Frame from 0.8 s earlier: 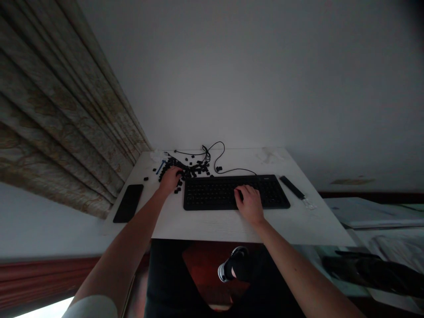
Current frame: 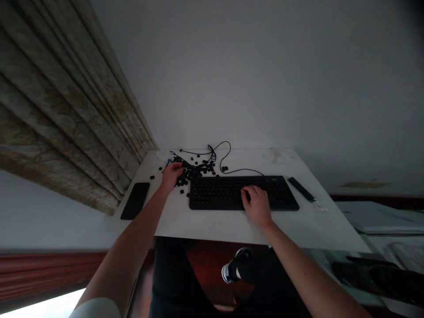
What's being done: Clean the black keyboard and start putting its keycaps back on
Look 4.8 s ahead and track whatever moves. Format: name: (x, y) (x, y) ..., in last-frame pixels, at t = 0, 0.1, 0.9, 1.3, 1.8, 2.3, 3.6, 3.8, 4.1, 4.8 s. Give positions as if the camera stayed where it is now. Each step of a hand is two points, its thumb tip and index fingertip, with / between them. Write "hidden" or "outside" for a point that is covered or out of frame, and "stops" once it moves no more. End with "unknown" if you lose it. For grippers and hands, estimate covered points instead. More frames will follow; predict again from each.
small black keycap: (182, 166) (184, 168) (216, 196) (239, 189) (241, 191) (243, 192) (229, 187) stops
left hand: (183, 169)/(182, 165) (186, 172)/(185, 166) (204, 190)/(207, 186) (185, 195)/(191, 192) (184, 187)/(191, 183) (194, 195)/(199, 191) stops
right hand: (243, 192)/(242, 192) (244, 192)/(242, 191) (216, 199)/(216, 195) (238, 192)/(239, 190) (242, 194)/(241, 190) (244, 193)/(243, 193) (227, 190)/(228, 189) stops

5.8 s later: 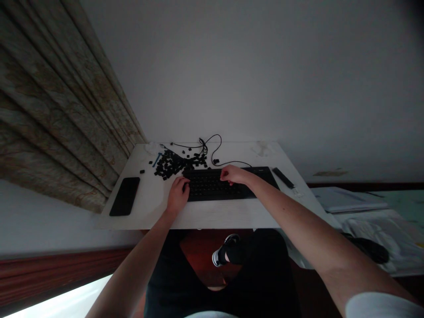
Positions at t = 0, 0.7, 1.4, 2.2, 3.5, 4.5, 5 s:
small black keycap: hidden hidden hidden hidden (179, 166) (209, 179) (217, 184)
left hand: (186, 185)/(191, 183) (172, 179)/(177, 177) (205, 186)/(208, 182) (185, 182)/(189, 177) (178, 170)/(181, 170) (206, 180)/(207, 176) (218, 186)/(217, 184)
right hand: (219, 182)/(221, 181) (220, 181)/(222, 181) (218, 182)/(221, 180) (220, 181)/(224, 180) (223, 185)/(222, 186) (221, 188)/(221, 183) (219, 191)/(217, 183)

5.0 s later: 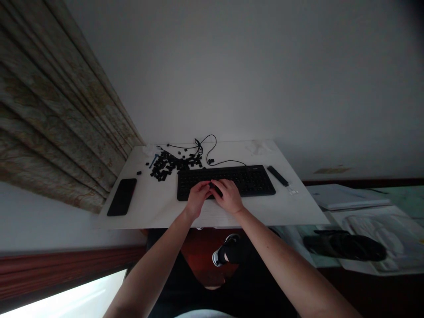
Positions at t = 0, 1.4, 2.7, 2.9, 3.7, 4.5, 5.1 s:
small black keycap: (210, 184) (212, 192) (180, 194) stops
left hand: (210, 186)/(210, 184) (192, 195)/(196, 190) (177, 192)/(179, 194) (177, 192)/(179, 194) (176, 189)/(178, 192) (179, 193)/(180, 194) (181, 195)/(181, 192)
right hand: (212, 190)/(210, 183) (214, 196)/(210, 190) (182, 196)/(180, 195) (181, 196)/(180, 196) (182, 193)/(181, 194) (181, 196)/(180, 196) (182, 198)/(181, 197)

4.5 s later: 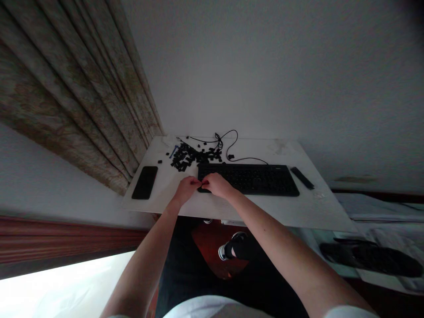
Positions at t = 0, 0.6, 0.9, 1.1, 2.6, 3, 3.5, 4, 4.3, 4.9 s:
small black keycap: hidden hidden hidden hidden (220, 169) (238, 177) stops
left hand: (200, 184)/(201, 186) (201, 186)/(201, 184) (200, 185)/(198, 182) (197, 181)/(198, 181) (221, 172)/(219, 166) (241, 180)/(238, 174) (243, 183)/(239, 181) (240, 179)/(238, 182) (241, 181)/(239, 182) (202, 180)/(205, 178)
right hand: (202, 188)/(200, 188) (202, 189)/(201, 189) (203, 187)/(200, 188) (224, 182)/(220, 181) (241, 182)/(239, 178) (241, 186)/(240, 178) (242, 185)/(238, 179) stops

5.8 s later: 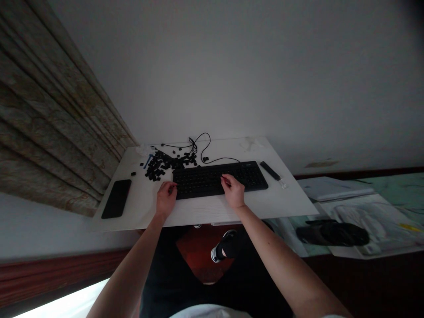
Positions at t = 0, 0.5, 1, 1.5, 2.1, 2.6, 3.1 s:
small black keycap: (222, 177) (245, 172) (204, 160) stops
small black keycap: hidden hidden hidden hidden hidden (162, 165) (169, 170)
left hand: (174, 188)/(177, 187) (174, 188)/(178, 187) (163, 184)/(165, 178) (163, 178)/(166, 171) (164, 172)/(169, 170) (163, 169)/(165, 166) (170, 174)/(170, 167)
right hand: (222, 180)/(220, 177) (245, 170)/(246, 169) (205, 162)/(204, 163) (229, 167)/(228, 166) (239, 175)/(236, 171) stops

